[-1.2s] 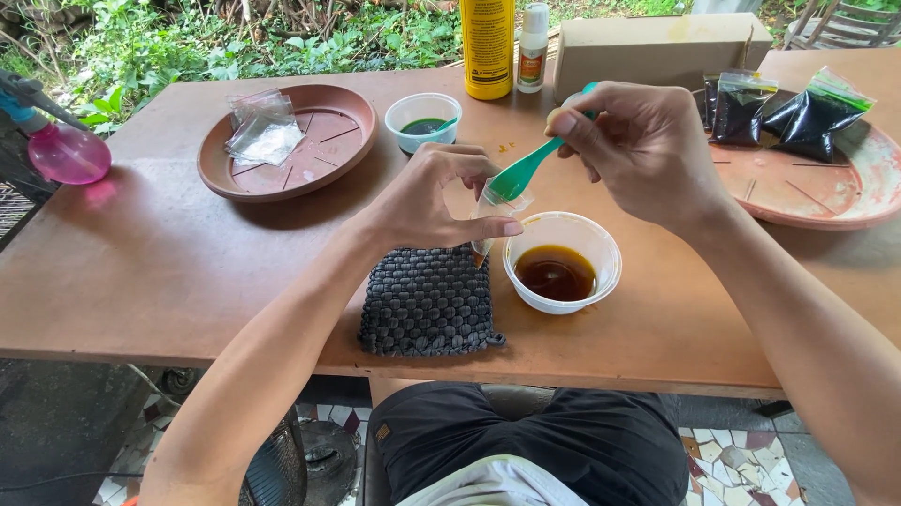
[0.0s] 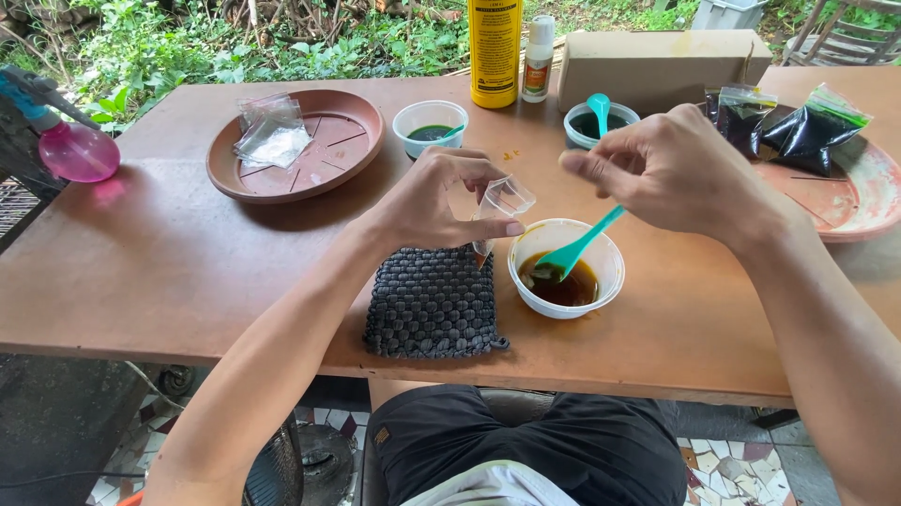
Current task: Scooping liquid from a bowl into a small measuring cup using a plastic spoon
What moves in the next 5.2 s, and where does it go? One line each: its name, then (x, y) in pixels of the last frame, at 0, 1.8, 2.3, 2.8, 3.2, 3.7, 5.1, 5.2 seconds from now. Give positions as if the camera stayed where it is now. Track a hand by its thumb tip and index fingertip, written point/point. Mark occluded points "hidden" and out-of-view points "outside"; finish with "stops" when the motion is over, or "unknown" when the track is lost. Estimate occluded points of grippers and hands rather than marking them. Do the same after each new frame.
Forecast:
teal plastic spoon: (577, 247) (542, 273) stops
left hand: (521, 232)/(517, 189) (513, 231)/(510, 200) (516, 232)/(491, 213) (512, 234)/(488, 213) (515, 234)/(509, 204) (512, 230)/(498, 203) (512, 229)/(488, 209) (512, 227)/(484, 209)

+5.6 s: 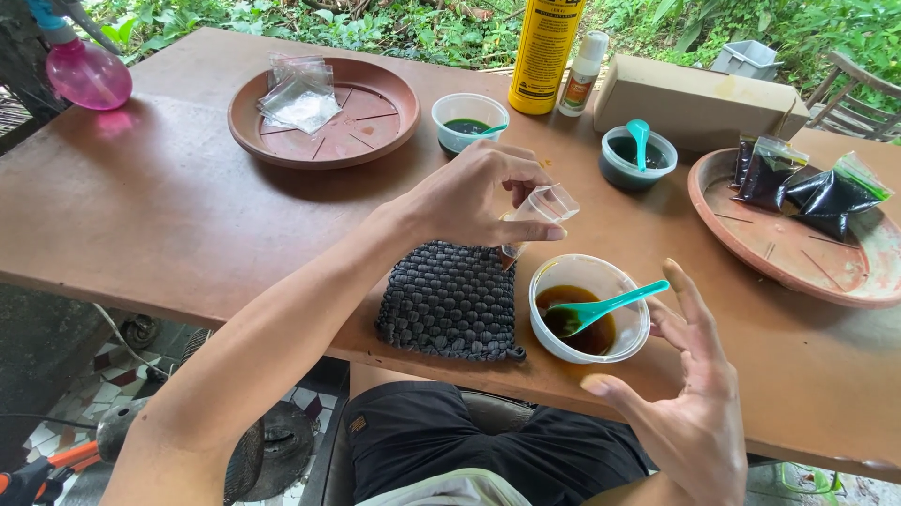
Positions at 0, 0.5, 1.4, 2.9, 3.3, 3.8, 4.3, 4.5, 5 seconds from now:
small clear plastic zip bag: (541, 216) (541, 216) (541, 216) (530, 195) (500, 223) (515, 273) (512, 278) (513, 278) (504, 283)
teal plastic spoon: (602, 308) (602, 308) (621, 321) (635, 313) (648, 315) (660, 312) (655, 301) (643, 288) (592, 268)
left hand: (564, 240)/(537, 216) (563, 238)/(542, 214) (564, 238)/(540, 217) (550, 212)/(538, 198) (523, 251)/(519, 215) (538, 296)/(540, 236) (537, 307)/(542, 237) stops
right hand: (585, 381)/(671, 263) (674, 352)/(634, 278) (655, 321)/(666, 308) (705, 326)/(701, 321) (718, 327)/(712, 320) (731, 330)/(723, 324) (729, 320)/(720, 312) (714, 301)/(705, 294) (624, 282)/(626, 271)

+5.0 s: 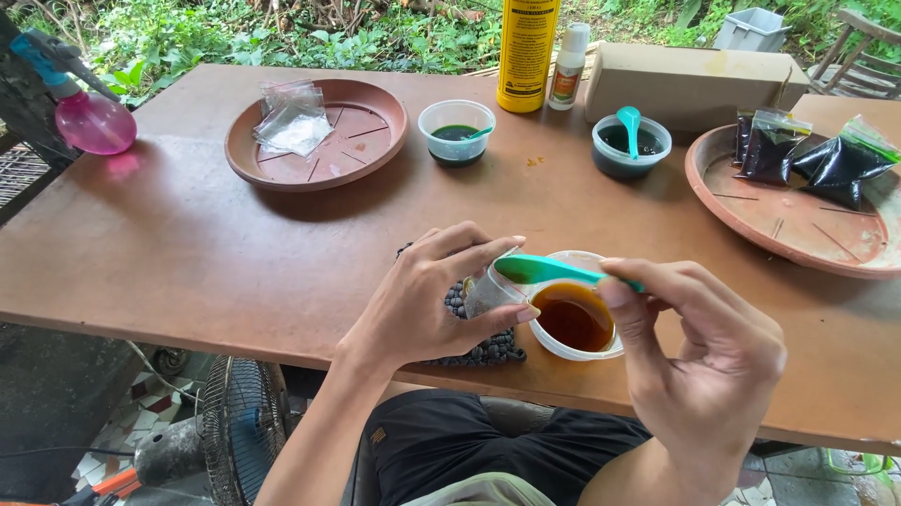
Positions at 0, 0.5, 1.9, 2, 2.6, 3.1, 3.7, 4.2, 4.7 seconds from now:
small clear plastic zip bag: (491, 290) (498, 280) (505, 299) (506, 301) (503, 301) (502, 297) (505, 294) (496, 297) (498, 298)
teal plastic spoon: (560, 273) (601, 275) (613, 315) (612, 315) (614, 312) (636, 307) (611, 292) (576, 289) (561, 292)
left hand: (529, 311)/(525, 243) (523, 306)/(511, 236) (522, 337)/(502, 263) (522, 339)/(505, 263) (522, 335)/(506, 266) (517, 332)/(506, 260) stops
right hand: (609, 280)/(610, 269) (668, 301)/(681, 283) (655, 312)/(657, 315) (654, 312)/(656, 315) (677, 317)/(676, 311) (718, 317)/(710, 312) (700, 299)/(693, 295) (646, 289)/(651, 276) (614, 307)/(625, 296)

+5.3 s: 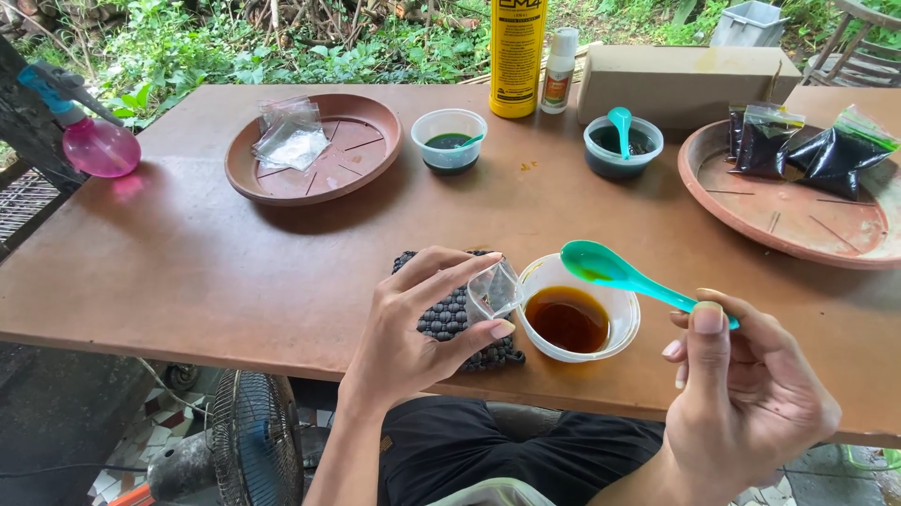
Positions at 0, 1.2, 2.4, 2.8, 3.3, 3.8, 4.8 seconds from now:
small clear plastic zip bag: (494, 294) (502, 308) (503, 312) (504, 309) (503, 303) (489, 304) (486, 296)
teal plastic spoon: (632, 280) (603, 305) (603, 315) (610, 306) (627, 301) (583, 309) (522, 271)
left hand: (506, 324)/(498, 257) (505, 322)/(509, 281) (504, 322)/(510, 279) (504, 321)/(511, 277) (505, 318)/(510, 273) (507, 319)/(509, 268) (498, 317)/(495, 268)
right hand: (706, 302)/(711, 297) (654, 303)/(652, 306) (660, 304)/(658, 304) (685, 304)/(675, 305) (724, 302)/(710, 298) (666, 303)/(658, 299) (556, 280)/(557, 263)

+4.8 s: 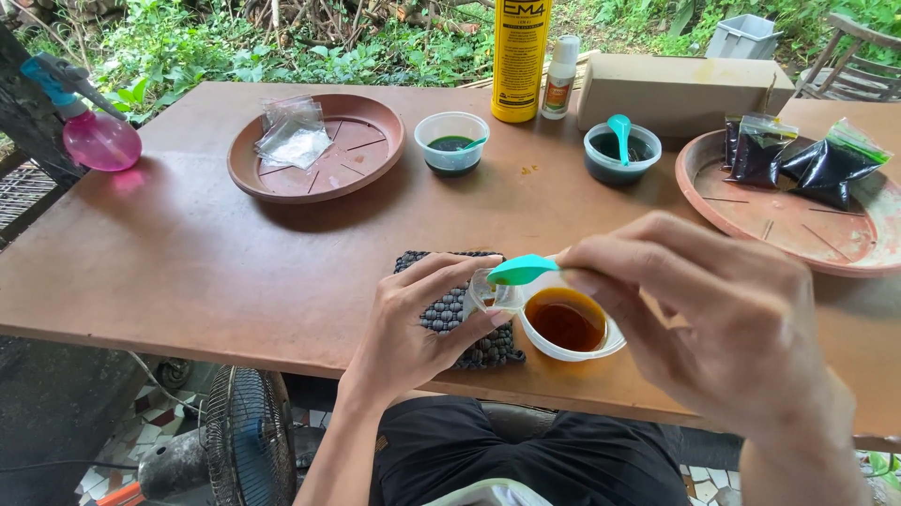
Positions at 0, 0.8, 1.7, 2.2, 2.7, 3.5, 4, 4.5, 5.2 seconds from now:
teal plastic spoon: (532, 268) (591, 238) (572, 289) (567, 290) (568, 243) (531, 242) (531, 241) (587, 209) (573, 259)
right hand: (565, 278)/(567, 262) (609, 167)/(607, 192) (573, 217)/(554, 237) (571, 223)/(563, 249) (595, 179)/(583, 195) (582, 165)/(567, 189) (595, 195)/(574, 203) (629, 142)/(618, 167) (590, 244)/(590, 242)

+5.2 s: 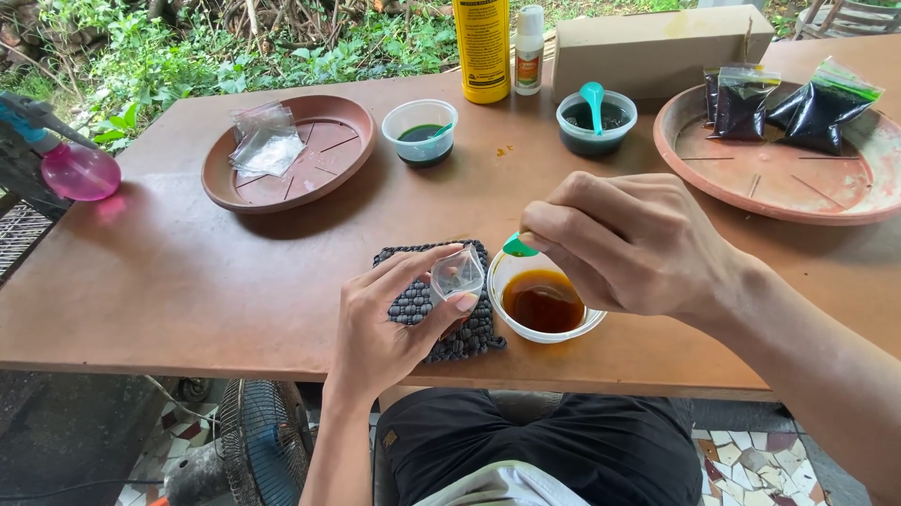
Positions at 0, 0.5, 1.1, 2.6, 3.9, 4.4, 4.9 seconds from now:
teal plastic spoon: (520, 245) (510, 237) (499, 256) (543, 268) (472, 255) (543, 192) (545, 245)
right hand: (534, 227)/(534, 225) (548, 250)/(532, 245) (541, 282)/(519, 264) (535, 195)/(545, 225) (511, 228)/(501, 223) (586, 108)/(583, 139) (544, 180)/(549, 199)

